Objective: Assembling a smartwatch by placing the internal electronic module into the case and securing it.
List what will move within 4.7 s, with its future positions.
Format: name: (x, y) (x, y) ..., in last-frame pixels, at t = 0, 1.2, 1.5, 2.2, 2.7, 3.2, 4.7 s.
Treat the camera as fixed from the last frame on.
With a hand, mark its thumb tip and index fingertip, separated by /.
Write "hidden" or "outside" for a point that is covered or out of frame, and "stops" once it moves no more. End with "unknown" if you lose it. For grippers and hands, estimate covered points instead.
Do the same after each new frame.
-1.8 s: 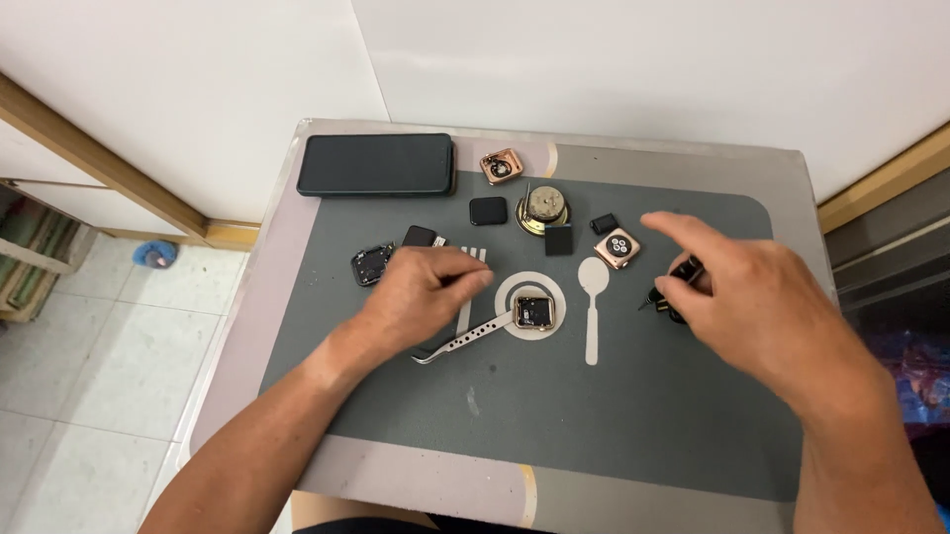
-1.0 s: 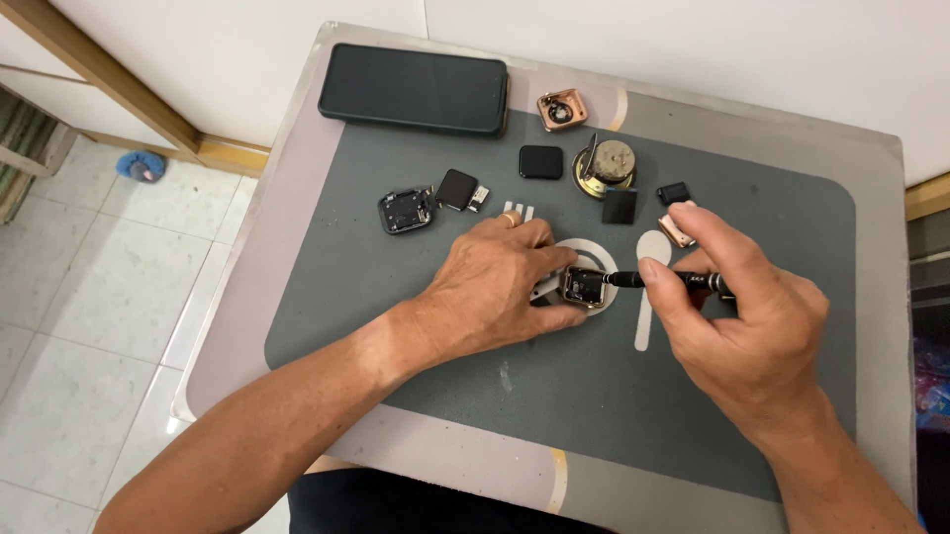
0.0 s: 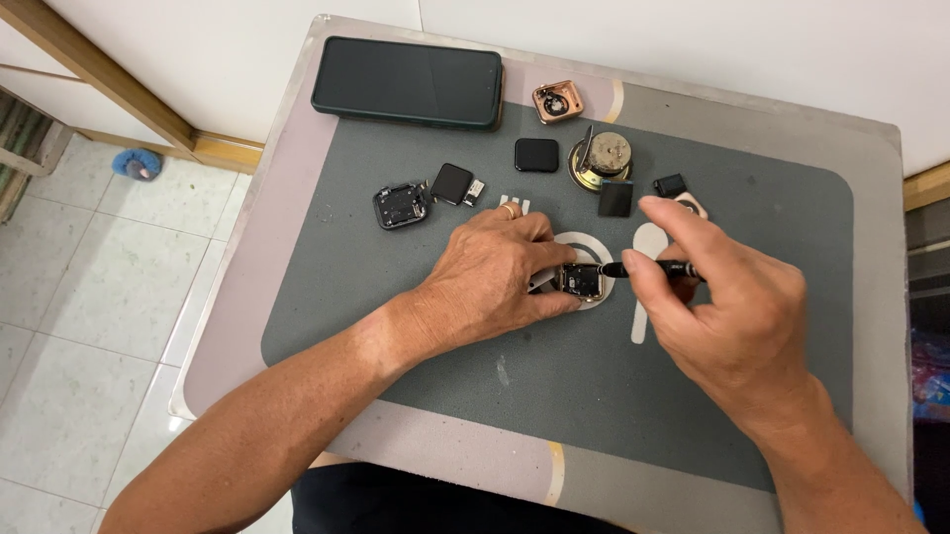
black precision screwdriver: (659, 268) hidden hidden (616, 236) hidden hidden (624, 243)
left hand: (575, 302)/(572, 260) (575, 299)/(583, 255) (585, 299)/(591, 253) (584, 297)/(588, 255) (587, 294)/(577, 264) (585, 297)/(584, 261) (581, 300)/(581, 255)
right hand: (640, 244)/(651, 208) (609, 238)/(557, 194) (619, 220)/(582, 197) (621, 233)/(577, 204) (599, 227)/(639, 243) (611, 208)/(598, 218) (637, 244)/(571, 201)

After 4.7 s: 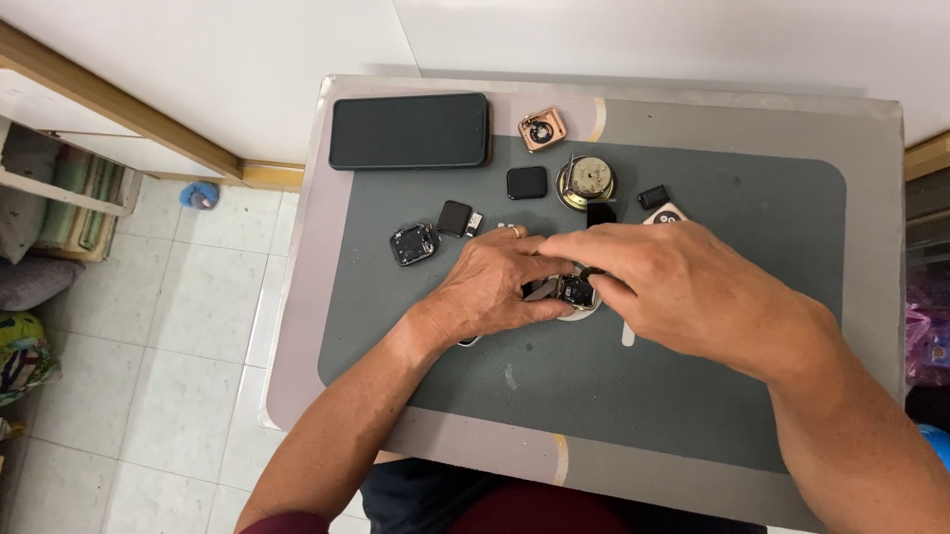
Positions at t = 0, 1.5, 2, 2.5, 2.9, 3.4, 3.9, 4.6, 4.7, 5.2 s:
left hand: (571, 311)/(569, 271) (572, 310)/(573, 277) (572, 310)/(578, 272) (571, 309)/(571, 278) (571, 310)/(571, 278) (573, 309)/(569, 276) (569, 307)/(575, 276) (572, 308)/(576, 274) (574, 307)/(543, 282) (569, 309)/(577, 276)
right hand: (602, 273)/(541, 241) (583, 260)/(548, 249) (585, 268)/(533, 238) (591, 276)/(533, 246) (595, 274)/(531, 244) (583, 258)/(552, 240) (591, 273)/(528, 242) (589, 272)/(530, 244) (594, 278)/(530, 254) (584, 271)/(544, 245)

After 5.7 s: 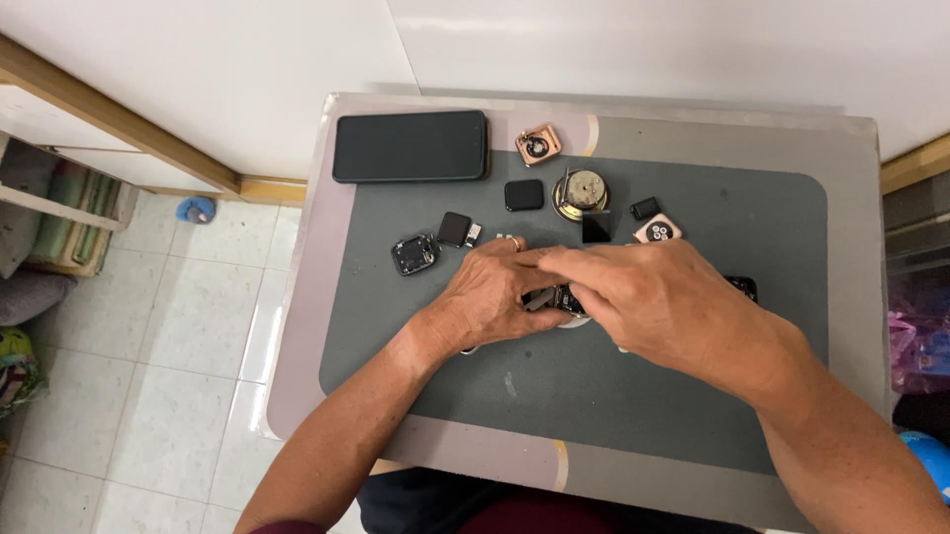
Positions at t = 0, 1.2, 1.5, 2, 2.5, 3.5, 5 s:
left hand: (567, 314)/(573, 281) (568, 314)/(569, 276) (571, 314)/(574, 254) (571, 315)/(561, 288) (571, 313)/(564, 283) stops
right hand: (585, 281)/(542, 260) (587, 275)/(536, 258) (593, 277)/(537, 253) (576, 275)/(527, 258) (573, 272)/(530, 256) (589, 277)/(535, 258) (572, 280)/(556, 278)

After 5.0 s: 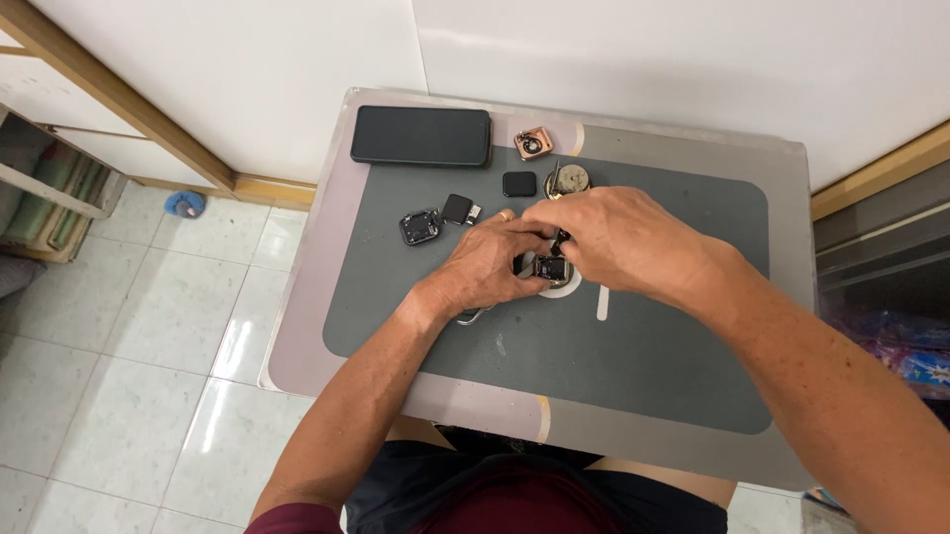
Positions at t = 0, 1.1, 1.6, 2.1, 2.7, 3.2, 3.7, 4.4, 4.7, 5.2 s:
black precision screwdriver: (560, 240) hidden hidden hidden hidden hidden hidden (570, 224) (563, 230) (574, 220)
left hand: (548, 288)/(549, 255) (549, 276)/(549, 249) (550, 275)/(556, 238) (545, 268)/(540, 248) (530, 278)/(510, 261) (539, 280)/(520, 270) (561, 264)/(549, 249) (542, 274)/(552, 249) stops
right hand: (560, 241)/(547, 240) (557, 220)/(553, 231) (563, 208)/(545, 206) (552, 225)/(507, 198) (568, 223)/(542, 225) (570, 202)/(541, 191) (564, 220)/(524, 196) (567, 229)/(528, 196) (561, 233)/(513, 199) (560, 212)/(536, 194)

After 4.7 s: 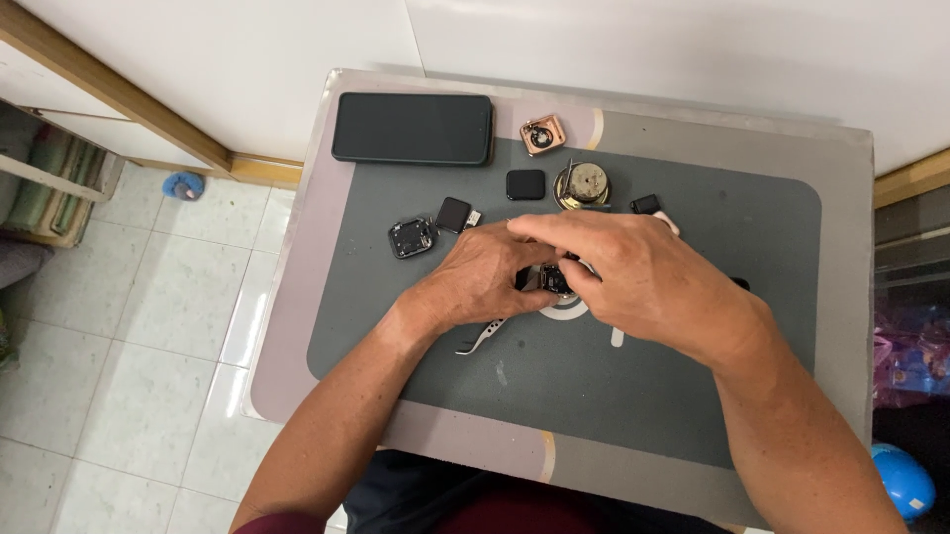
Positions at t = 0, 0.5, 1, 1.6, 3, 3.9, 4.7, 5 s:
black precision screwdriver: (573, 258) (586, 247) (568, 259) (574, 249) (582, 248) (572, 263) (593, 234) (607, 244)
right hand: (570, 261)/(513, 220) (569, 236)/(541, 212) (571, 267)/(508, 223) (564, 245)/(534, 224) (567, 234)/(544, 216) (571, 270)/(512, 223) (578, 244)/(537, 197) (593, 252)/(552, 210)

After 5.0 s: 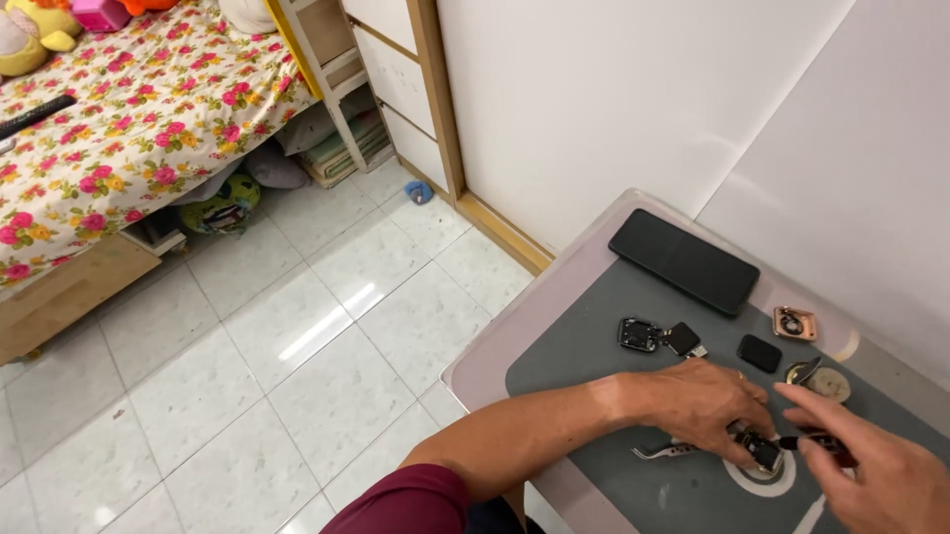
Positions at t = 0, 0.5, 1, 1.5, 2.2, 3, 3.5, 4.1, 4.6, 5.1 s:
left hand: (754, 464)/(773, 439) (752, 452)/(775, 433) (749, 455)/(765, 431) (749, 453)/(767, 433) (742, 453)/(767, 431) (742, 456)/(773, 428) (741, 452)/(764, 431) (746, 451)/(776, 431) (744, 459)/(788, 417) (742, 455)/(776, 424)
right hand: (800, 440)/(773, 381) (800, 447)/(779, 379) (813, 429)/(806, 381) (810, 426)/(795, 383) (820, 453)/(780, 393) (817, 438)/(783, 384) (793, 437)/(785, 383) (805, 426)/(782, 374) (826, 430)/(797, 383) (818, 434)/(788, 380)

